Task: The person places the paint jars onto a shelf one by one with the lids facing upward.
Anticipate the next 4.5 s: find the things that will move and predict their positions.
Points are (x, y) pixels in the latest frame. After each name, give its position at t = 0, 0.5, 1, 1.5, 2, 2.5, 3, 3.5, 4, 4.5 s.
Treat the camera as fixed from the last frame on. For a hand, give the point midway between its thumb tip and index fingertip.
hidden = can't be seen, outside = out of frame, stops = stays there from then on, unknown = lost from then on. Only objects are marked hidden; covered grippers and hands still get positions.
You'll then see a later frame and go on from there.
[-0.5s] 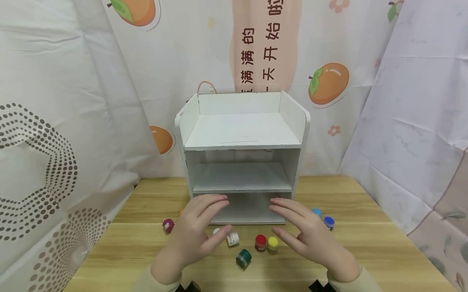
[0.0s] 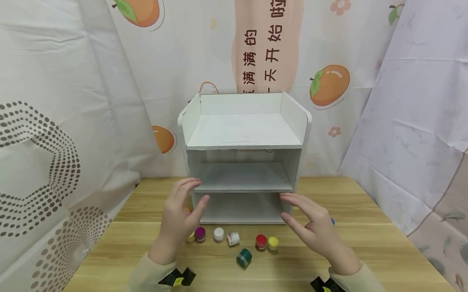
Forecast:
left hand: (208, 191) (197, 181) stops
right hand: (288, 208) (292, 203) (292, 203) (299, 200) (313, 195) (326, 192) (333, 197) (337, 208) (335, 216) (334, 220)

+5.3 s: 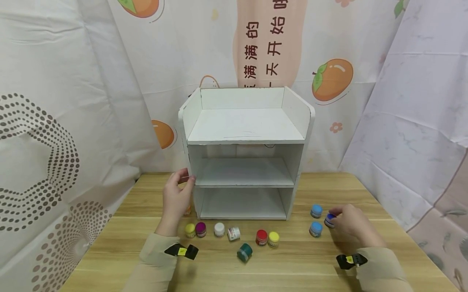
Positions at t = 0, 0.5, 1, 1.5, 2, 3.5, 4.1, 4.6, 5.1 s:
dark blue paint jar: (330, 220) (330, 220) (330, 221) (330, 220) (330, 220) (317, 204) (307, 204) (298, 202) (288, 190)
right hand: (338, 218) (340, 219) (337, 215) (335, 218) (334, 220) (322, 202) (312, 202) (303, 202) (291, 191)

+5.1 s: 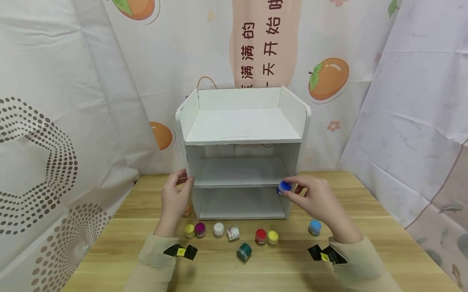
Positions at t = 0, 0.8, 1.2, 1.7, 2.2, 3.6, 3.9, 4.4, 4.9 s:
dark blue paint jar: (284, 188) (284, 158) (285, 147) (286, 137) (284, 131) (280, 128) stops
right hand: (289, 189) (290, 159) (291, 147) (291, 136) (288, 129) (288, 125) (287, 123) (286, 123) (291, 127)

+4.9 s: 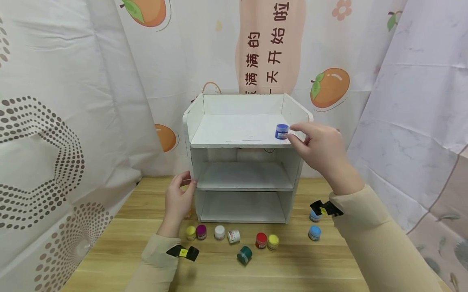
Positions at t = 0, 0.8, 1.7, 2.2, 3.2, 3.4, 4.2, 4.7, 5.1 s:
right hand: (295, 132) (324, 163) (320, 201) (322, 218) (319, 229) (319, 230) (318, 229) (318, 226) (320, 224)

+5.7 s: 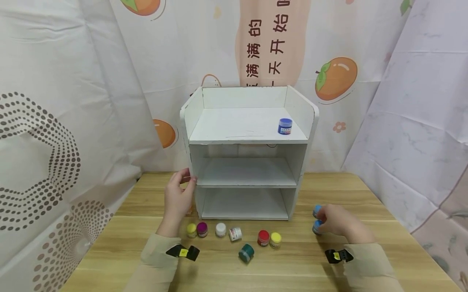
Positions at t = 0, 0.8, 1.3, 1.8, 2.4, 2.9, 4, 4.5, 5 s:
light blue paint jar: (317, 227) (317, 225) (316, 216) (314, 208) (308, 205) (300, 205) (272, 192) (269, 176) (267, 157)
right hand: (323, 227) (323, 226) (320, 219) (316, 211) (311, 205) (303, 205) (276, 194) (273, 177) (271, 157)

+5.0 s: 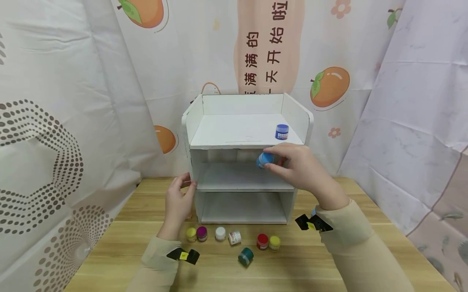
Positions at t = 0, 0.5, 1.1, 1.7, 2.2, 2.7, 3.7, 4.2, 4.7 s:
light blue paint jar: (265, 160) (265, 143) (261, 136) (259, 135) stops
right hand: (269, 160) (268, 141) (265, 133) (265, 132) (264, 130) (263, 130) (264, 127) (275, 139) (291, 160)

